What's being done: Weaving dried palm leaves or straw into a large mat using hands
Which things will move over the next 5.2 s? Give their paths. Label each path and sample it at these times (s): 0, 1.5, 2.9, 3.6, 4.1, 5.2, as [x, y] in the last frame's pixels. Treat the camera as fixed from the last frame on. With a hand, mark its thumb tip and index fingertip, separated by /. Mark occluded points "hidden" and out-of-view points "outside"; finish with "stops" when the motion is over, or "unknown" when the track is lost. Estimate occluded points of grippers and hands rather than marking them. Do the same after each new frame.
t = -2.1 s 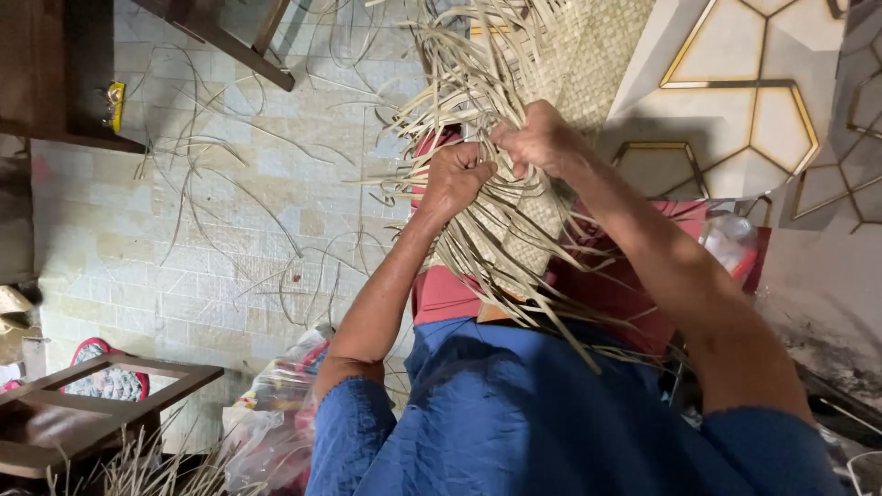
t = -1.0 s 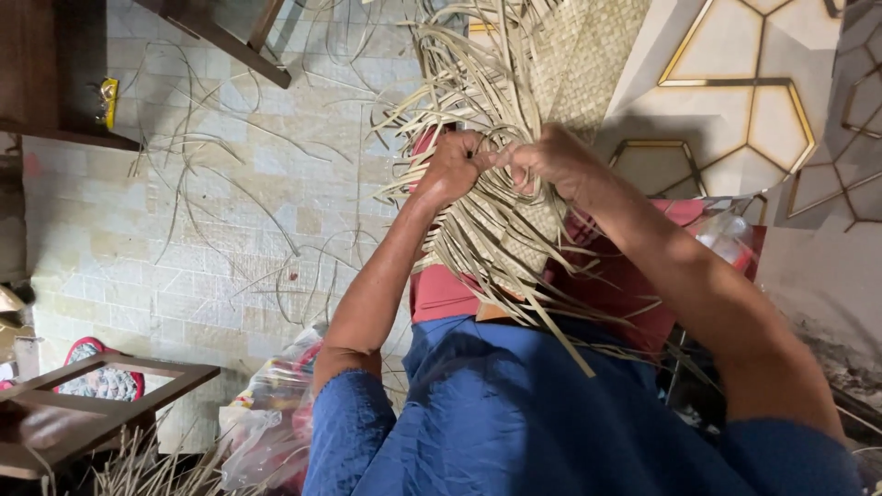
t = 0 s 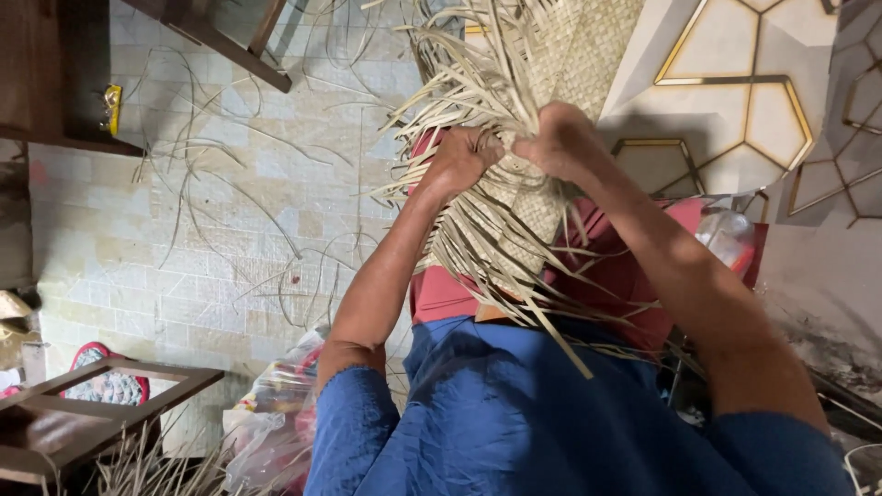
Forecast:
woven palm leaf mat with loose strands: [518, 138] [519, 136] [527, 130] [537, 129] [537, 126] [518, 134]
left hand: [501, 150]/[496, 161] [505, 141]/[491, 159] [508, 158]/[509, 149] [516, 150]/[498, 162] [526, 143]/[509, 158] [317, 13]/[319, 39]
right hand: [506, 154]/[537, 152] [516, 154]/[534, 153] [534, 167]/[549, 168] [630, 181]/[630, 178] unknown

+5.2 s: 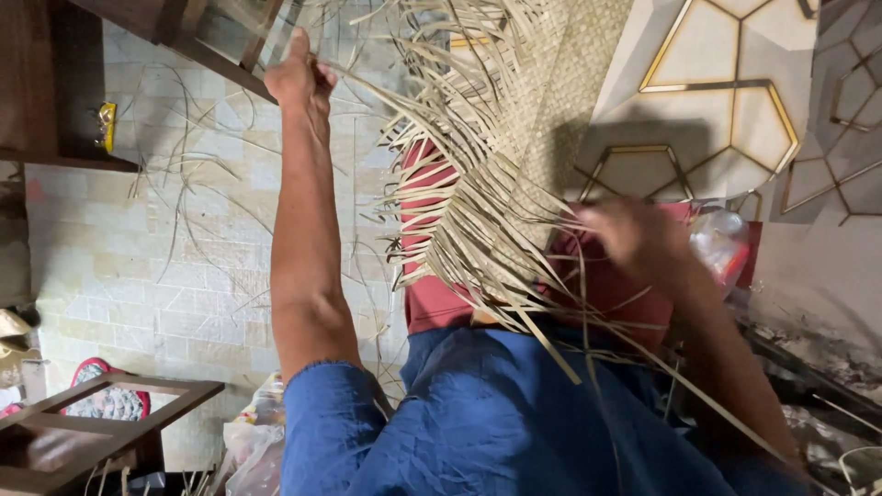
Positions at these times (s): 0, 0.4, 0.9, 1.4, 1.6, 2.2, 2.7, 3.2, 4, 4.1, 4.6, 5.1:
woven palm leaf mat with loose strands: [507, 145] [499, 150] [487, 157] [491, 155] [494, 151] [512, 139] [503, 139] [502, 138] [509, 141] [509, 142] [517, 139] [509, 137]
left hand: [304, 30]/[307, 55] [444, 174]/[449, 176] [432, 201]/[430, 201] [338, 259]/[335, 256] [373, 213]/[375, 198] [482, 143]/[480, 160] [484, 124]/[483, 151] [459, 166]/[457, 150] [154, 223]/[84, 232] [228, 174]/[126, 234] [501, 153]/[490, 158] [463, 177]/[464, 171]
right hand: [587, 216]/[601, 232] [659, 144]/[662, 127] [511, 165]/[502, 156] [518, 168]/[511, 159] [474, 227]/[463, 218] [544, 307]/[551, 310] [505, 141]/[499, 141] [495, 144]/[504, 137] [522, 144]/[505, 122] [529, 137]/[513, 121] [527, 132]/[520, 114] [526, 128]/[519, 111]

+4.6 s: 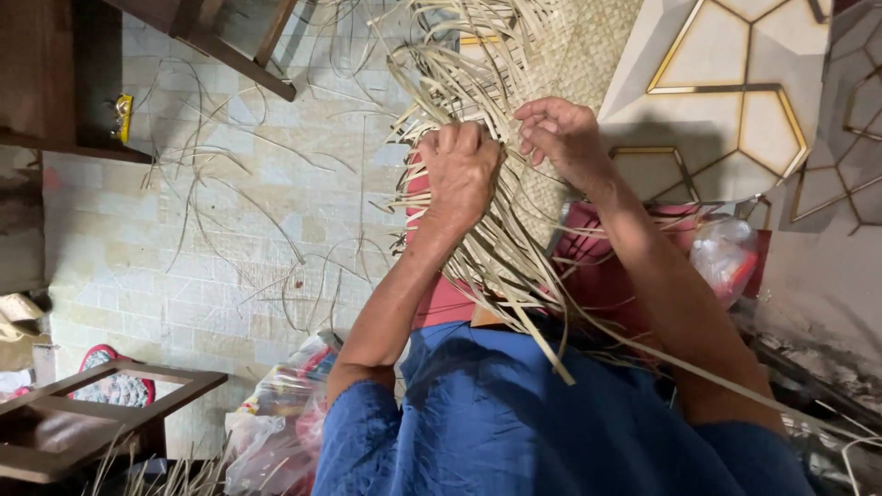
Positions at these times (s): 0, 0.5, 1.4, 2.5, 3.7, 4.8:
left hand: [499, 154]/[489, 158] [463, 177]/[463, 171] [457, 179]/[461, 180] [465, 171]/[466, 171] [461, 164]/[462, 176] [469, 170]/[454, 182]
right hand: [526, 133]/[519, 115] [524, 130]/[518, 112] [457, 154]/[463, 157] [479, 185]/[485, 191] [486, 175]/[492, 176] [475, 145]/[473, 142]

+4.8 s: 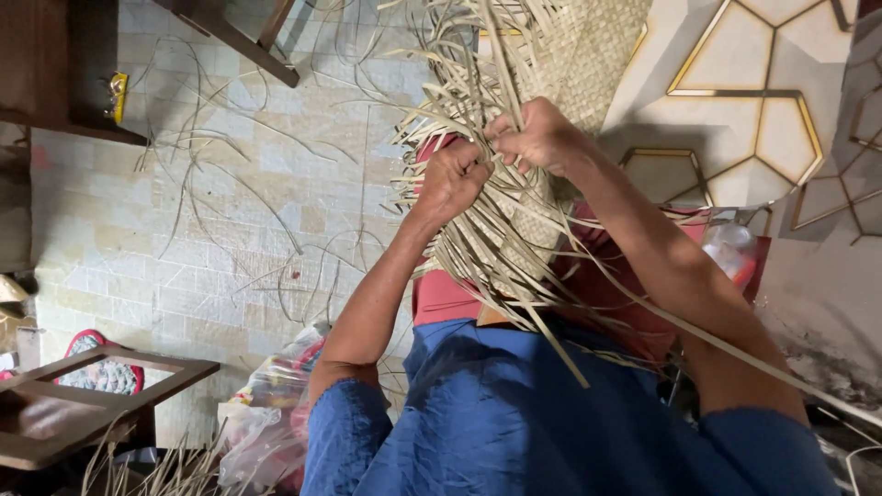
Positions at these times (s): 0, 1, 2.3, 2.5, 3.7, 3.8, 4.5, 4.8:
left hand: [488, 167]/[472, 178] [494, 161]/[475, 171] [502, 157]/[487, 165] [503, 158]/[478, 163] [510, 151]/[503, 155] [509, 152]/[499, 156] [512, 144]/[500, 150] [509, 147]/[502, 159]
right hand: [495, 141]/[493, 138] [505, 150]/[502, 150] [518, 153]/[526, 159] [513, 134]/[520, 131] [514, 147]/[532, 142] [516, 133]/[525, 136] [509, 121]/[525, 132] [506, 170]/[534, 166]

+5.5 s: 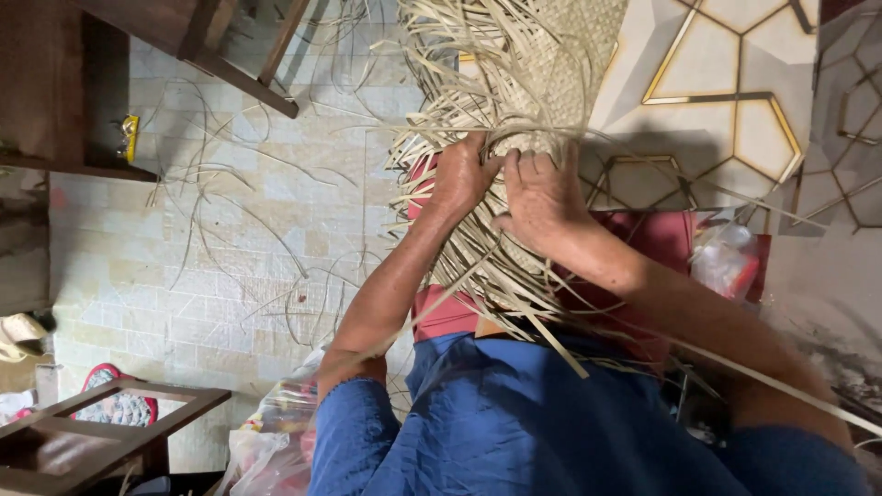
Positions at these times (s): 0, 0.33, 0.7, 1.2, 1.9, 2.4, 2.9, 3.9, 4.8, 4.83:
woven palm leaf mat with loose strands: [510, 146] [508, 147] [511, 148] [506, 149] [513, 146] [534, 154] [530, 163] [529, 163] [558, 148] [559, 148]
left hand: [503, 161]/[492, 145] [502, 161]/[490, 150] [430, 95]/[443, 107] [369, 109]/[372, 136] [467, 171]/[451, 197] [481, 170]/[449, 188] [430, 260]/[468, 233] [387, 271]/[383, 268] [503, 158]/[469, 185] [507, 158]/[470, 185]
right hand: [494, 225]/[514, 155] [497, 245]/[531, 171] [564, 259]/[551, 211] [613, 291]/[624, 274] [543, 72]/[587, 11] [599, 102]/[650, 54] [608, 103]/[658, 55] [607, 97]/[655, 51] [613, 111]/[656, 65] [614, 112]/[658, 65]

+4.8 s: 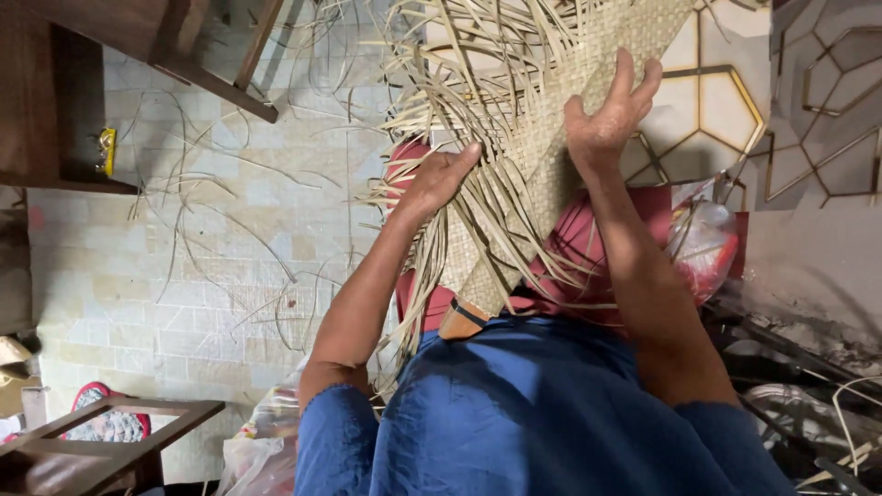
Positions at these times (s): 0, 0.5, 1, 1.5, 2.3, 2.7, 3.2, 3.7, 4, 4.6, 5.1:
left hand: [479, 149]/[445, 177] [469, 169]/[473, 152] [481, 184]/[472, 175] [516, 163]/[511, 151] [200, 234]/[151, 253] [494, 164]/[487, 166] [466, 171]/[462, 174] [460, 178]/[464, 181] [458, 176]/[461, 183] [476, 173]/[471, 174] [473, 171]/[469, 174]
right hand: [582, 100]/[620, 53] [572, 100]/[604, 55] [506, 159]/[507, 157] [507, 167]/[511, 156] [540, 147]/[535, 114] [545, 143]/[550, 111] [543, 143]/[547, 114] [469, 156]/[462, 154] [473, 165]/[475, 163] [490, 186]/[486, 189] [484, 180]/[474, 185]

